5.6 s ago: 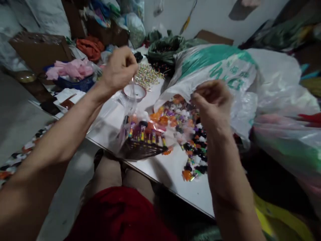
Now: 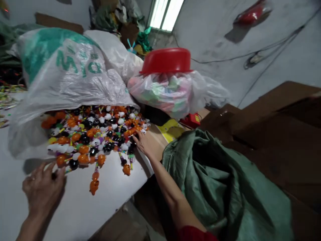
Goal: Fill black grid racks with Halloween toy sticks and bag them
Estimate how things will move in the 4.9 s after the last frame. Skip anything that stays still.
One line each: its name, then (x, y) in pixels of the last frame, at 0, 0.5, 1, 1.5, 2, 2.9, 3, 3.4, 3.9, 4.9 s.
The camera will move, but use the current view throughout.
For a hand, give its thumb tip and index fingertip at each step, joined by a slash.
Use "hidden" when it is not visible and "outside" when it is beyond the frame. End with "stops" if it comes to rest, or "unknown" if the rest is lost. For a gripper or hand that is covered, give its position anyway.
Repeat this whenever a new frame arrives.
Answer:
black grid rack: hidden hidden (109, 191) (75, 214) (77, 208) (74, 237) (76, 233) (78, 234) stops
orange and black toy stick: hidden (47, 177) (47, 177) (47, 177) (47, 177) (38, 183) (38, 191) (28, 205) (31, 211) (38, 223)
black-topped toy stick: hidden hidden hidden hidden hidden (63, 200) (67, 193) (47, 209) (23, 220) (23, 220)
orange pumpkin toy stick: hidden hidden hidden hidden hidden (69, 175) (69, 175) (69, 175) (69, 176) (67, 200)
left hand: (67, 170)/(64, 158) (98, 168)/(100, 159) (76, 187)/(85, 166) (65, 212)/(56, 202) outside/(91, 213) (39, 188)/(42, 185) (26, 201)/(28, 199) (35, 219)/(31, 219) unknown
right hand: (132, 136)/(133, 131) (210, 159)/(209, 157) (116, 213)/(102, 209) (100, 143)/(97, 139) (110, 178)/(108, 182) (72, 198)/(79, 192) (70, 197)/(78, 193) (69, 202)/(66, 201) (79, 182)/(78, 179) (70, 202)/(70, 203)

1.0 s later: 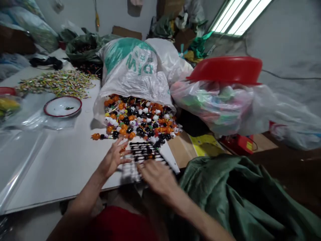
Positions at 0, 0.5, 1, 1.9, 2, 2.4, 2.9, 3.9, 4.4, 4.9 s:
black grid rack: (142, 159) (111, 168) (113, 166) (110, 180) (111, 179) (110, 182) (111, 182) (111, 181) (110, 182) (106, 181)
orange and black toy stick: (100, 137) (100, 137) (100, 137) (96, 137) (95, 143) (89, 147) (90, 152) (91, 160) (90, 162) (85, 160)
black-topped toy stick: hidden hidden hidden (116, 149) (118, 146) (104, 151) (97, 148) stops
orange pumpkin toy stick: hidden hidden hidden (114, 140) (114, 140) (114, 140) (114, 140) (110, 155) (115, 153) (105, 150)
left hand: (122, 146)/(126, 138) (106, 162)/(102, 154) (106, 191)/(119, 173) (97, 140)/(98, 139) (91, 144)/(91, 143) (92, 156)/(89, 155) unknown
right hand: (144, 175)/(135, 168) (136, 128)/(134, 125) (137, 158)/(134, 160) (113, 155)/(116, 155) (112, 154)/(115, 155) (108, 158)/(106, 157) (117, 148)/(117, 146) (110, 158)/(109, 159) (113, 157)/(110, 156) (105, 157)/(104, 158)

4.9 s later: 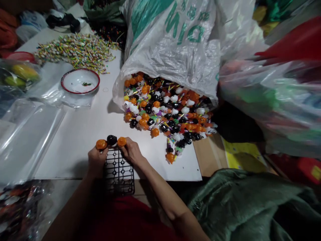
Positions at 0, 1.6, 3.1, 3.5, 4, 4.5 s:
black grid rack: (119, 170) (116, 170) (117, 161) (117, 161) (117, 161) (114, 166)
orange and black toy stick: (101, 145) hidden (94, 139) stops
orange pumpkin toy stick: (122, 142) (111, 134) stops
black-topped toy stick: hidden (129, 141) (122, 132) stops
white ghost toy stick: hidden hidden (87, 157) (97, 149) (98, 147) (100, 149)
orange pumpkin toy stick: hidden hidden hidden (140, 156) (114, 147) (112, 146)
left hand: (109, 149)/(107, 152) (118, 141)/(117, 132) (99, 153)/(101, 152) (104, 149)/(101, 150) (104, 150)/(101, 150) (108, 145)/(104, 132)
right hand: (121, 148)/(120, 148) (126, 145)/(125, 144) (141, 125)/(139, 122) (139, 147)/(136, 143) (127, 149)/(126, 149) (107, 149)/(104, 145)

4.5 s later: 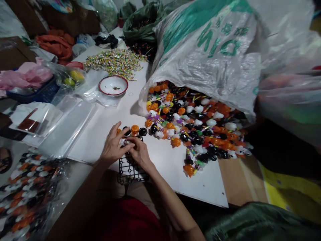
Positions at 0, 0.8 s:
left hand: (130, 140)/(129, 128) (124, 133)/(125, 124)
right hand: (128, 144)/(126, 140) (146, 144)/(144, 141)

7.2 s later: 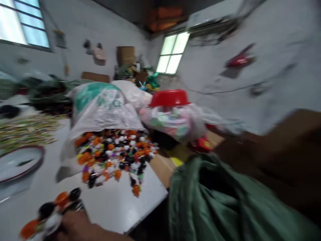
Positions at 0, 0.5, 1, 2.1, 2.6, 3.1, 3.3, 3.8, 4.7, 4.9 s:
black grid rack: hidden hidden outside outside (70, 240) (64, 239) (64, 239) (69, 239) (69, 236) (67, 236)
right hand: outside/(49, 236) (284, 174)/(290, 162) (139, 179)/(137, 171) (141, 149)/(140, 149) (125, 163)/(125, 159) (124, 163)/(126, 159) (113, 173)/(113, 167) (73, 211)/(71, 210) (92, 184)/(86, 185) (100, 171)/(96, 173)

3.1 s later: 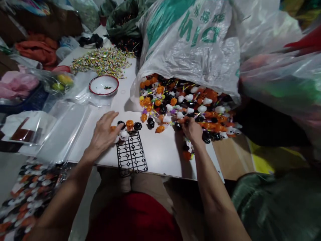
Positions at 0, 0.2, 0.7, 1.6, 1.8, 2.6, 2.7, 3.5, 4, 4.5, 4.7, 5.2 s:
black grid rack: (131, 152) (131, 152) (135, 154) (134, 151) (133, 150) (129, 154) (129, 153) (126, 153) (124, 153) (126, 150) (127, 152) (129, 148)
white ghost toy stick: hidden (157, 126) (157, 126) (157, 126) (157, 126) (134, 139) (130, 137) (130, 142) (129, 133) hidden hidden hidden
black double-headed toy stick: (150, 123) (150, 123) (150, 123) (150, 123) (150, 123) (150, 123) (150, 123) (150, 123) (150, 123) (150, 124) (145, 137) (143, 140)
left hand: (121, 123)/(118, 114) (131, 125)/(129, 115) (130, 127)/(128, 118) (130, 132)/(129, 131) (128, 129)/(127, 129) (126, 129)/(126, 129) (126, 129)/(125, 129) (126, 130)/(127, 129) (133, 135)/(132, 121) (139, 127)/(141, 117) (138, 126)/(140, 123) (134, 129)/(133, 119)
right hand: (184, 124)/(187, 121) (174, 128)/(175, 123) (136, 138)/(134, 136) (152, 127)/(146, 126) (157, 120)/(153, 120) (131, 141)/(129, 139) (131, 141)/(127, 138) (132, 143)/(129, 141) (142, 138)/(138, 137) (148, 130)/(148, 130) (139, 136)/(138, 138) (150, 142)/(147, 141)

